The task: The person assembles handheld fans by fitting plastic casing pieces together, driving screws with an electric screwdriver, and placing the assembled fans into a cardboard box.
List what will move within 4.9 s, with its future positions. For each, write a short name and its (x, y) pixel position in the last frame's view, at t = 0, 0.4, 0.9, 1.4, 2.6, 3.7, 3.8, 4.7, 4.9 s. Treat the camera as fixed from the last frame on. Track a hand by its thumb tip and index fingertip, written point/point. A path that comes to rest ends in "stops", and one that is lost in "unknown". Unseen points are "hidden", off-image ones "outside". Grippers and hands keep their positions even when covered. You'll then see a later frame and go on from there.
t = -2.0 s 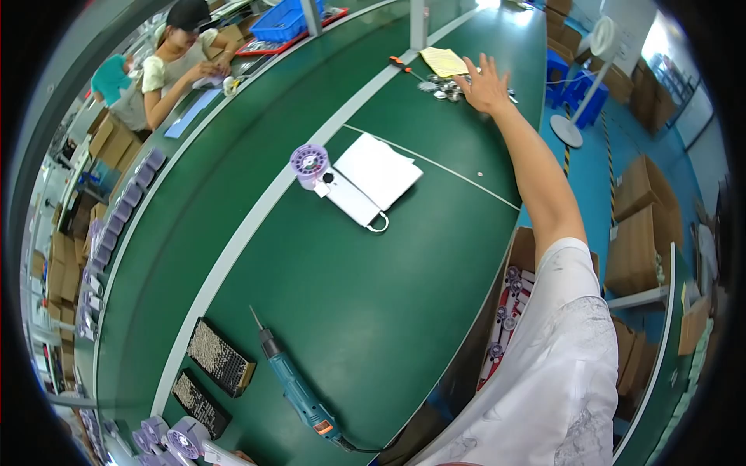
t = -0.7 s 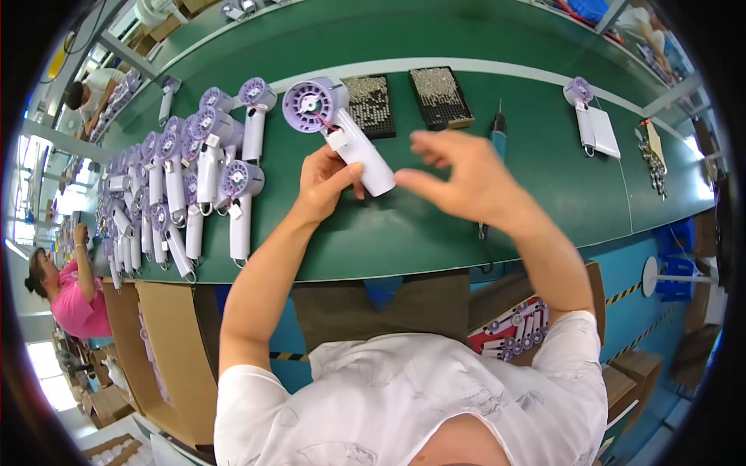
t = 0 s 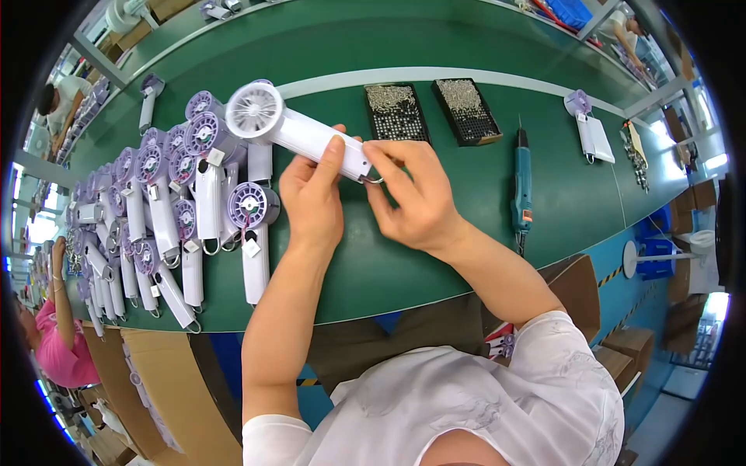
white and purple handheld fan: (301, 133) (319, 130) (325, 138) (314, 137) (357, 117) (352, 137) stops
teal electric screwdriver: (522, 186) (522, 186) (522, 186) (522, 186) (530, 192) (484, 63) (484, 64) (471, 66) (472, 64)
left hand: (334, 141)/(341, 130) (347, 146)/(347, 127) (347, 175)/(357, 135) (340, 186)/(349, 139) (378, 135)/(375, 129) (373, 153)/(368, 154) stops
right hand: (380, 178)/(372, 143) (380, 184)/(371, 180) (374, 202)/(386, 185) (362, 216)/(386, 195) (537, 173)/(521, 155) (539, 38)/(453, 22) (537, 39)/(451, 24) (447, 44)/(434, 60) (445, 51)/(433, 65)

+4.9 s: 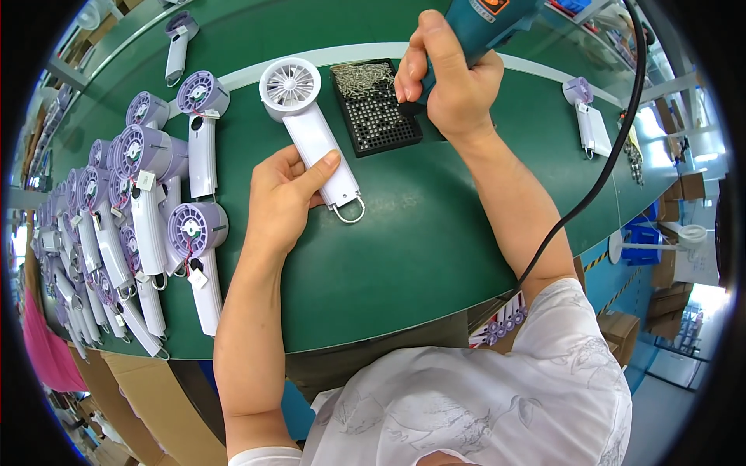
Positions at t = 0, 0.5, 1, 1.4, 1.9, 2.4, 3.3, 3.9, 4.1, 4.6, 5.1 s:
white and purple handheld fan: (312, 135) (315, 133) (316, 134) (318, 134) (322, 132) (321, 129) (315, 221) (329, 236) (326, 235) stops
teal electric screwdriver: (469, 41) (512, 58) (490, 128) (470, 127) (466, 164) (468, 148) (331, 119) (344, 125) (348, 127) (326, 112) (325, 108)
right hand: (428, 21)/(410, 40) (510, 28)/(439, 24) (548, 118)/(406, 96) (499, 116)/(381, 100) (418, 178)/(373, 159) (373, 192)/(361, 168) (317, 171)/(331, 160) (335, 160)/(341, 163) (333, 162)/(341, 164) (317, 166)/(345, 155) (323, 162)/(347, 157)

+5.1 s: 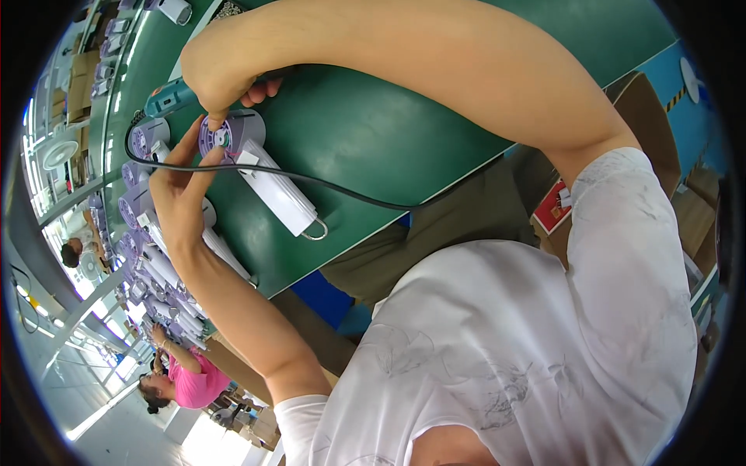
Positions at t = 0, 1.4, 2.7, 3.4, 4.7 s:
white and purple handheld fan: (263, 174) (262, 179) (296, 152) (300, 156) (326, 149)
teal electric screwdriver: (192, 91) (228, 30) outside hidden outside
white and purple handheld fan: (175, 9) (175, 9) (175, 9) (175, 9) outside
left hand: (216, 149)/(200, 119) (235, 135)/(223, 150) (280, 152)/(250, 95) (289, 151)/(253, 106) (310, 137)/(274, 92)
right hand: (214, 128)/(239, 102) (295, 34)/(289, 37) (152, 34)/(215, 24) unknown

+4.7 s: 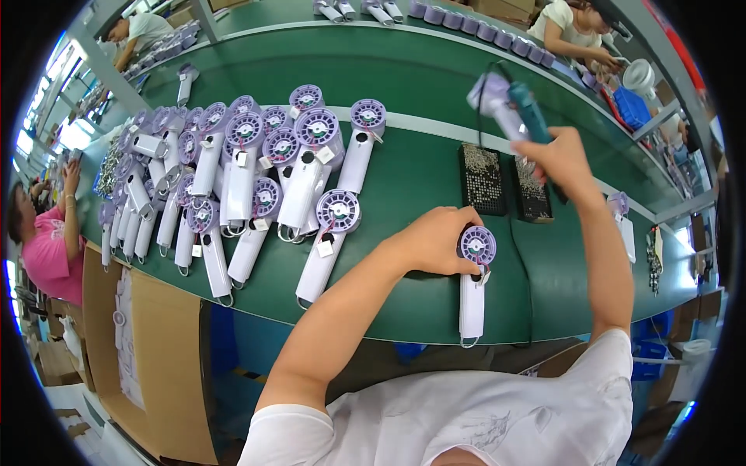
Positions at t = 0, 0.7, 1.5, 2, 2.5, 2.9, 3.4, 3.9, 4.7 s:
white and purple handheld fan: (473, 282) (483, 294) (473, 301) (478, 287) (479, 273) (480, 273) (480, 272) (482, 274) (475, 273)
teal electric screwdriver: (536, 130) (436, 176) (650, 184) (570, 171) (562, 170) (557, 167) (556, 163) (592, 181) (562, 199)
white and purple handheld fan: (499, 107) (418, 144) (418, 159) stops
left hand: (475, 270)/(479, 230) (483, 285)/(488, 248) (474, 290)/(484, 249) (472, 281)/(483, 238) (472, 267)/(479, 224) (474, 267)/(479, 224) (476, 264)/(482, 225) (477, 265)/(484, 223) (472, 264)/(475, 223)
right hand: (518, 145)/(530, 153) (425, 194)/(441, 186) (679, 159)/(652, 149) (644, 161)/(575, 103) (554, 135)/(540, 141) (547, 136)/(533, 141) (534, 141)/(527, 148) (612, 186)/(590, 181) (541, 198)/(515, 194)

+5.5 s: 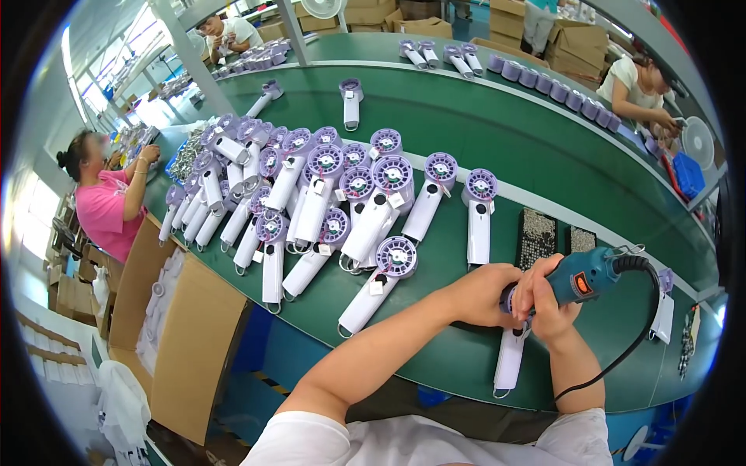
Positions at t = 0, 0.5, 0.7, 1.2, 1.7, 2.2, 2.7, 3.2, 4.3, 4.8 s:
teal electric screwdriver: (568, 282) (673, 274) (662, 285) (649, 271) (646, 268) (654, 268) (633, 277) (623, 268) (615, 237) (611, 237)
right hand: (529, 280)/(536, 277) (666, 258)/(643, 245) (666, 260)/(653, 261) (646, 250)/(631, 247) (636, 247)/(623, 259) (646, 249)/(633, 244) (634, 269)/(601, 248) (597, 257)/(580, 246) (604, 216)/(591, 219) (596, 216)/(582, 219)

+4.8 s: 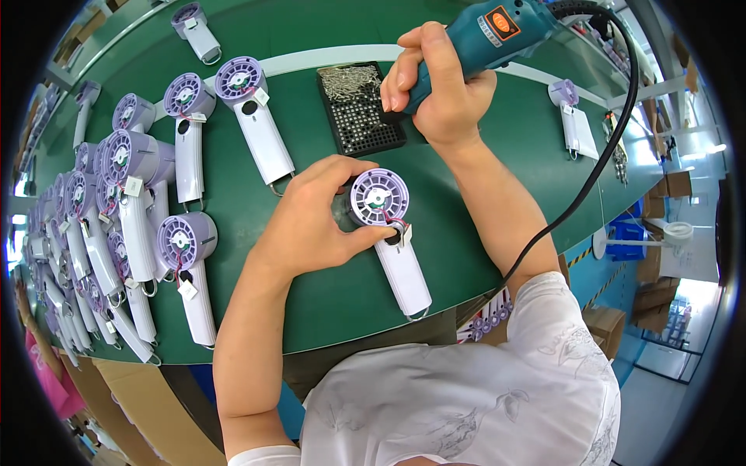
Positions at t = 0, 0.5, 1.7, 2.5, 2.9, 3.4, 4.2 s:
white and purple handheld fan: (393, 241) (395, 243) (394, 242) (389, 241) (429, 218) (553, 114) (553, 104)
teal electric screwdriver: (469, 52) (450, 42) (496, 126) (426, 247) (440, 253) (552, 142) outside
white and purple handheld fan: (196, 33) (196, 33) (196, 33) (196, 33) (196, 33) (196, 33) outside
left hand: (388, 230)/(375, 171) (387, 228)/(375, 170) (385, 230)/(376, 175) (365, 213)/(365, 169) (402, 218)/(384, 155) (383, 196)/(370, 164) (340, 168)/(320, 149)
right hand: (425, 30)/(402, 45) (390, 34)/(386, 52) (408, 146)/(413, 146) (426, 266)/(428, 202) (443, 273)/(461, 230) (543, 153)/(551, 151) (337, 8)/outside

